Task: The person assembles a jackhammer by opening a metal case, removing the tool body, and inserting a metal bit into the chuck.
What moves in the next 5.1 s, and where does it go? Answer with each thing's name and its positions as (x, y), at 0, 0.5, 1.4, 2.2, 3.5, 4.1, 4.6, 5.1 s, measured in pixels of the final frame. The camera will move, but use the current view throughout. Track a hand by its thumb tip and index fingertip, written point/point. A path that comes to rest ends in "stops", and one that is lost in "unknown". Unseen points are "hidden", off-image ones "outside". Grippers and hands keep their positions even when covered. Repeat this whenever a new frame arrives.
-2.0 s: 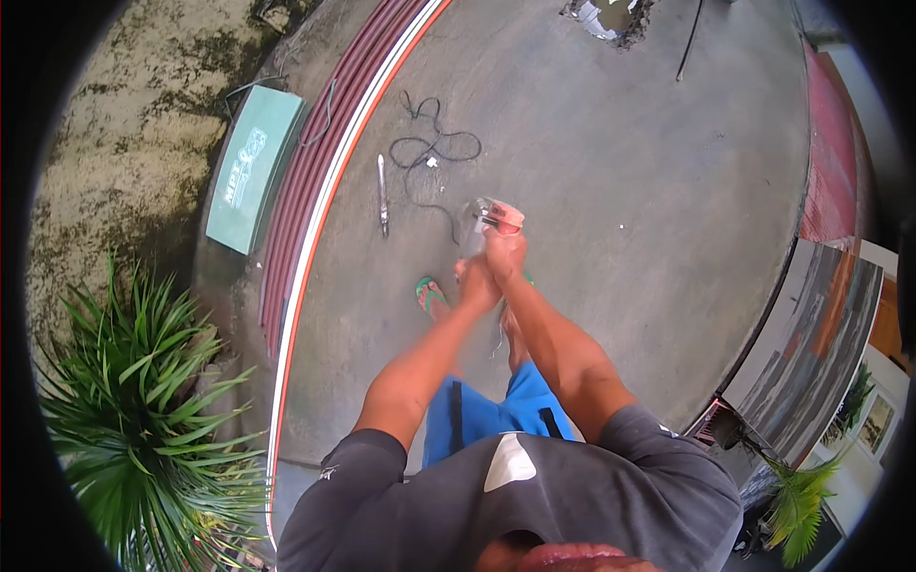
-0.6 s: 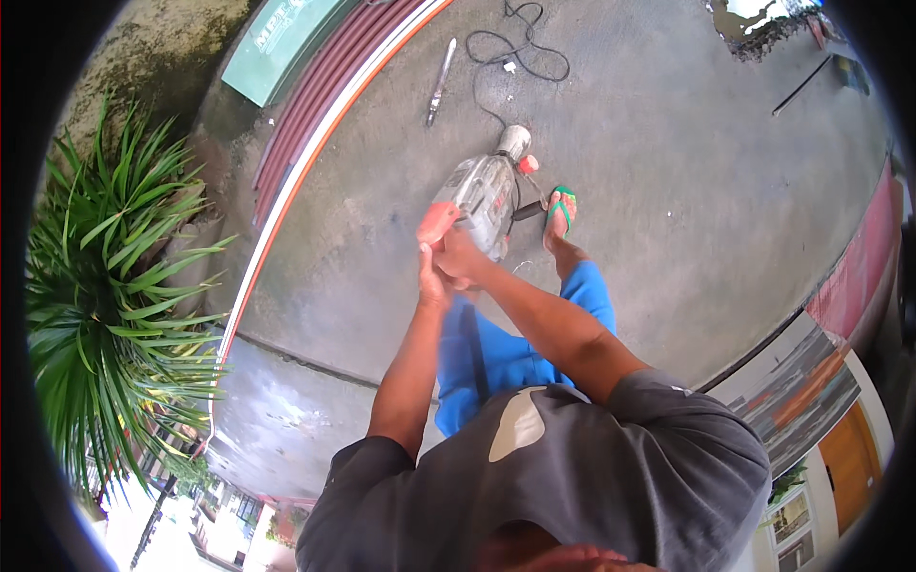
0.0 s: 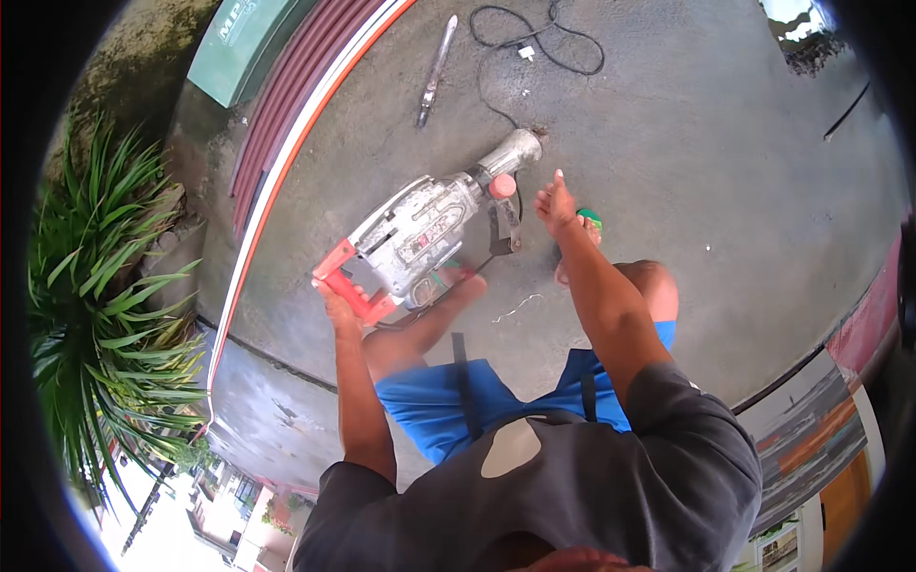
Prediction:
grey jackhammer with red handle: (426, 226) (428, 219) (539, 181) (495, 182) (375, 254) (399, 279) (384, 291) (368, 284)
pointed steel chisel bit: (437, 70) (437, 70) (437, 70) (437, 70) (437, 70) (437, 70) (436, 65) (450, 54)
left hand: (311, 282)/(345, 277) (310, 281)/(342, 276) (413, 168)/(447, 156) (455, 145)/(490, 141) (369, 316)/(291, 211) (396, 319)/(270, 255) (438, 316)/(297, 269) (415, 309)/(311, 246)
right hand: (559, 171)/(542, 185) (545, 165)/(500, 149) (661, 232)/(664, 145) (423, 260)/(484, 192) (377, 274)/(421, 193) (476, 78)/(488, 66) (412, 117)/(417, 99) (431, 103)/(433, 91)

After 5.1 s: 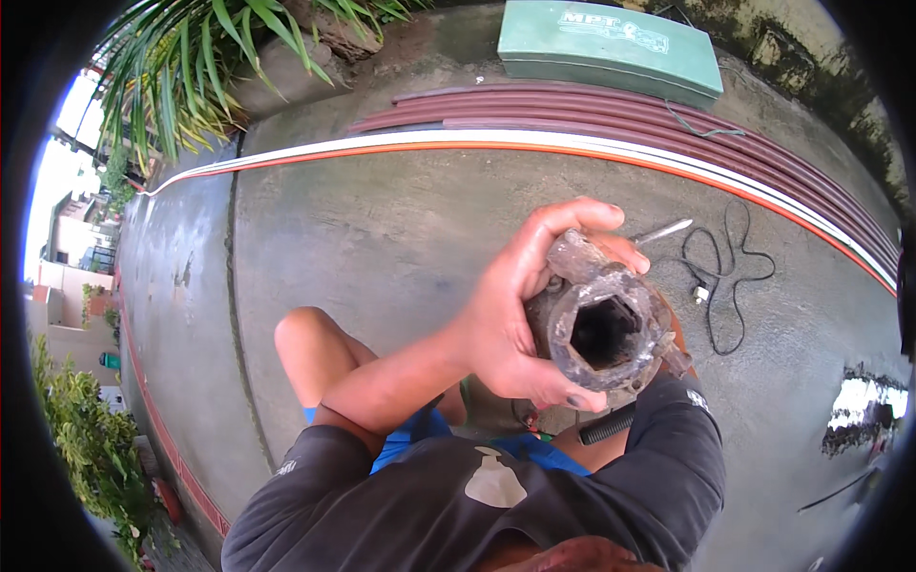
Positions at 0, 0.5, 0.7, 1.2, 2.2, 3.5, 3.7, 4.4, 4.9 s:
grey jackhammer with red handle: (598, 332) (596, 324) (604, 337) (590, 339) (643, 354) (615, 343) (586, 312) (552, 394) (570, 377)
pointed steel chisel bit: (651, 236) (720, 252) (831, 295) hidden hidden hidden (873, 282) (679, 45) (519, 4)
left hand: (588, 419)/(610, 208) (604, 396)/(623, 211) (616, 394)/(642, 226) (623, 378)/(643, 226) (659, 425)/(693, 268) (647, 427)/(650, 242) (648, 395)/(610, 228) (548, 316)/(616, 165) (509, 258)/(566, 142)
right hand: (601, 250)/(611, 244) (710, 254)/(723, 241) (784, 336)/(822, 307) unknown

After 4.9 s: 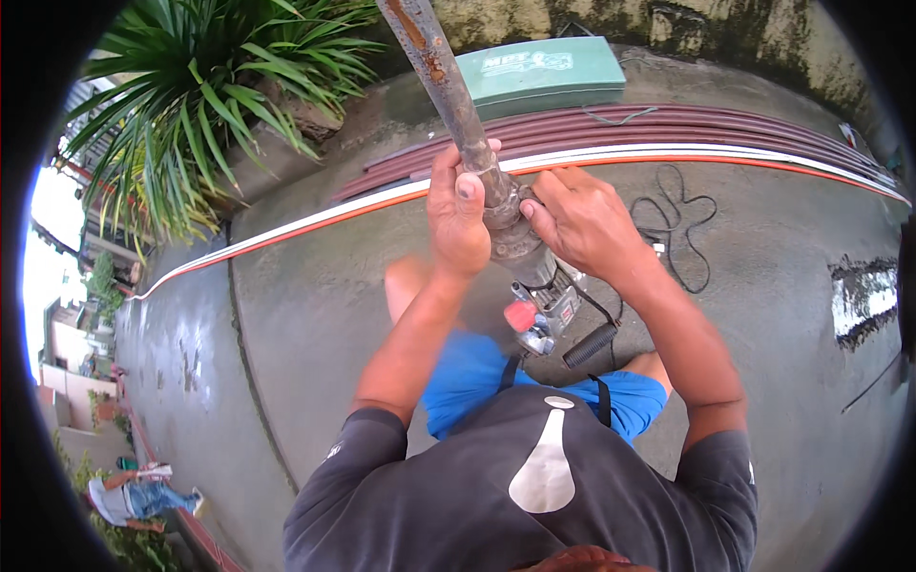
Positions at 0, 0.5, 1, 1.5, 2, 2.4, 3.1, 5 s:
grey jackhammer with red handle: (527, 260) (515, 243) (521, 216) (521, 231) (546, 233) (544, 234) (543, 286) (558, 255)
pointed steel chisel bit: (444, 86) (389, 117) (399, 139) (392, 143) (464, 139) (553, 126) (600, 90) (520, 105)
left hand: (467, 181)/(481, 144) (460, 175)/(469, 158) (464, 222)/(420, 125) (462, 205)/(471, 167) (570, 245)/(508, 172) (576, 237)/(511, 174) (601, 199)/(548, 159) (570, 206)/(523, 167)
right hand: (529, 207)/(550, 198) (517, 219)/(536, 209) (534, 236)/(553, 222) (560, 216)/(563, 235) (563, 247)/(589, 239) (590, 247)/(615, 238) (629, 197)/(633, 227) (586, 210)/(610, 201)

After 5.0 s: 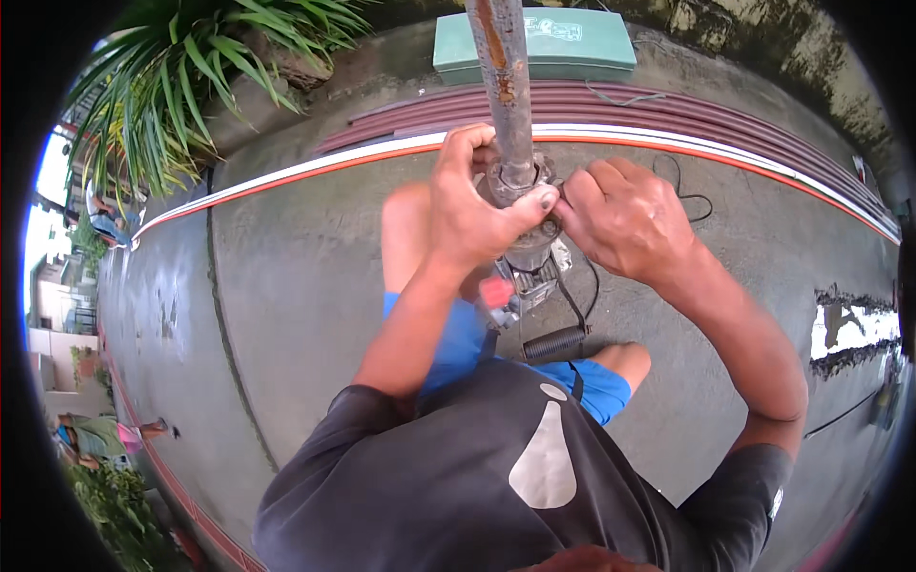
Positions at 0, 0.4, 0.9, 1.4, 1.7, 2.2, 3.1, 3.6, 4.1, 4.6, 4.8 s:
grey jackhammer with red handle: (527, 250) (529, 250) (516, 258) (519, 253) (523, 266) (520, 223) (525, 235) (526, 237) (515, 255) (526, 235) (547, 238)
pointed steel chisel bit: (507, 79) (503, 94) (458, 84) (400, 96) (414, 99) (380, 102) (372, 145) (387, 109) (475, 80) (445, 101) (510, 76)
left hand: (547, 198)/(501, 148) (550, 207)/(504, 154) (521, 202)/(489, 161) (530, 232)/(489, 159) (534, 233)/(476, 154) (518, 227)/(481, 150) (531, 264)/(481, 163) (537, 263)/(487, 160) (561, 256)/(523, 169) (563, 250)/(518, 154) (573, 263)/(539, 172)
right hand: (564, 206)/(593, 200) (560, 209)/(578, 233) (560, 207)/(554, 250) (545, 214)/(541, 260) (554, 228)/(549, 272) (553, 212)/(529, 272) (555, 239)/(556, 277) (553, 260)/(577, 250) (495, 139)/(467, 104) outside/(433, 13) (486, 19)/(480, 55)

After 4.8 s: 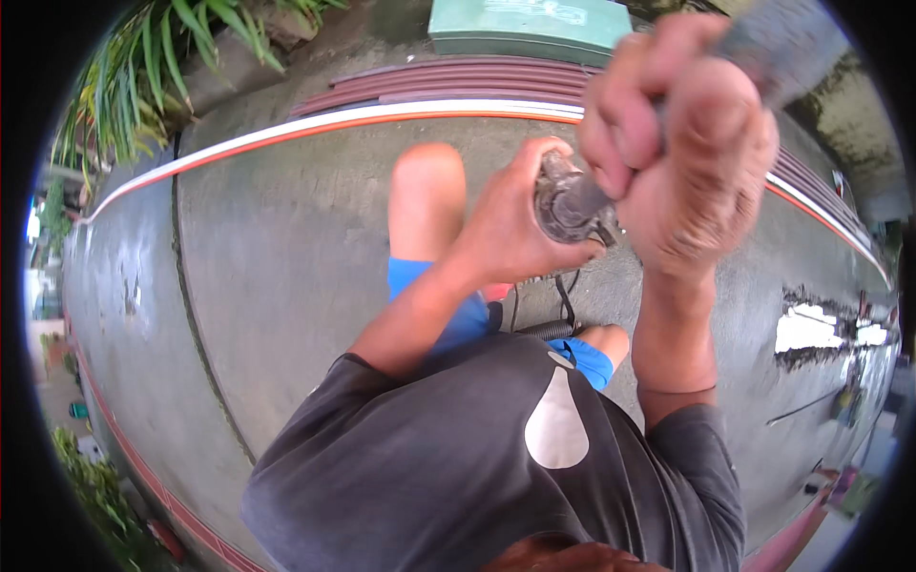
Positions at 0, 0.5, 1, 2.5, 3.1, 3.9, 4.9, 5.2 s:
grey jackhammer with red handle: (561, 222) (518, 286) (527, 270) (520, 304) (525, 306) (510, 280) stops
pointed steel chisel bit: (680, 107) (611, 84) (629, 130) (640, 183) (628, 183) (540, 111) (537, 111) (518, 106)
left hand: (586, 248)/(557, 155) (541, 229)/(512, 169) (517, 223)/(508, 181) (555, 244)/(542, 206) (558, 233)/(545, 186) (524, 199)/(508, 145) (533, 214)/(516, 153) (524, 217)/(519, 159)
right hand: (727, 75)/(613, 56) (557, 36)/(558, 45) (645, 109)/(565, 76) (622, 250)/(586, 184) (610, 224)/(589, 166) (492, 149)/(525, 120) (487, 151)/(529, 129) (471, 147)/(517, 125)

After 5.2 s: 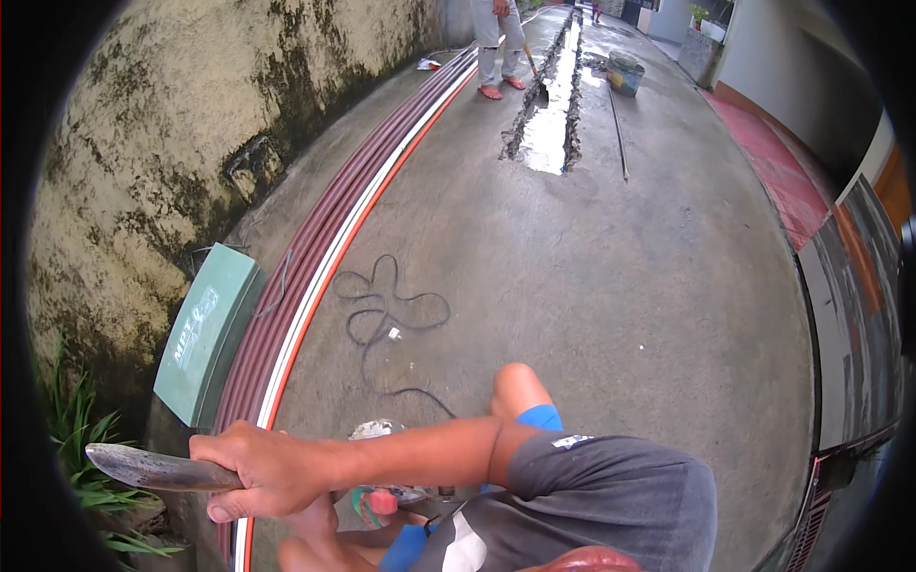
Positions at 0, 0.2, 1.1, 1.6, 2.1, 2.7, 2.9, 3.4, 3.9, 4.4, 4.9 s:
grey jackhammer with red handle: (372, 489) (372, 482) (350, 498) (353, 491) (351, 494) (353, 497) (355, 498) (357, 498) (356, 499) (354, 499) (371, 482)
pointed steel chisel bit: (208, 476) (204, 475) (184, 418) (189, 392) (197, 399) (196, 398) (198, 398) (201, 396) (203, 398) (172, 412) (188, 474)
left hand: (314, 468)/(275, 448) (318, 473)/(284, 448) (295, 437)/(244, 417) (309, 426)/(256, 406) (312, 427)/(259, 410) (313, 430)/(262, 413) (315, 431)/(261, 408) (318, 431)/(262, 406) (322, 430)/(266, 409) (321, 461)/(291, 440) (305, 467)/(276, 454)
right hand: (224, 517)/(221, 478) (225, 513)/(220, 477) (176, 441)/(195, 436) (189, 426)/(207, 422) (192, 429)/(210, 425) (194, 433)/(214, 425) (197, 436)/(219, 427) (200, 435)/(221, 426) (202, 439)/(224, 427) (212, 488)/(201, 460) (209, 505)/(204, 473)

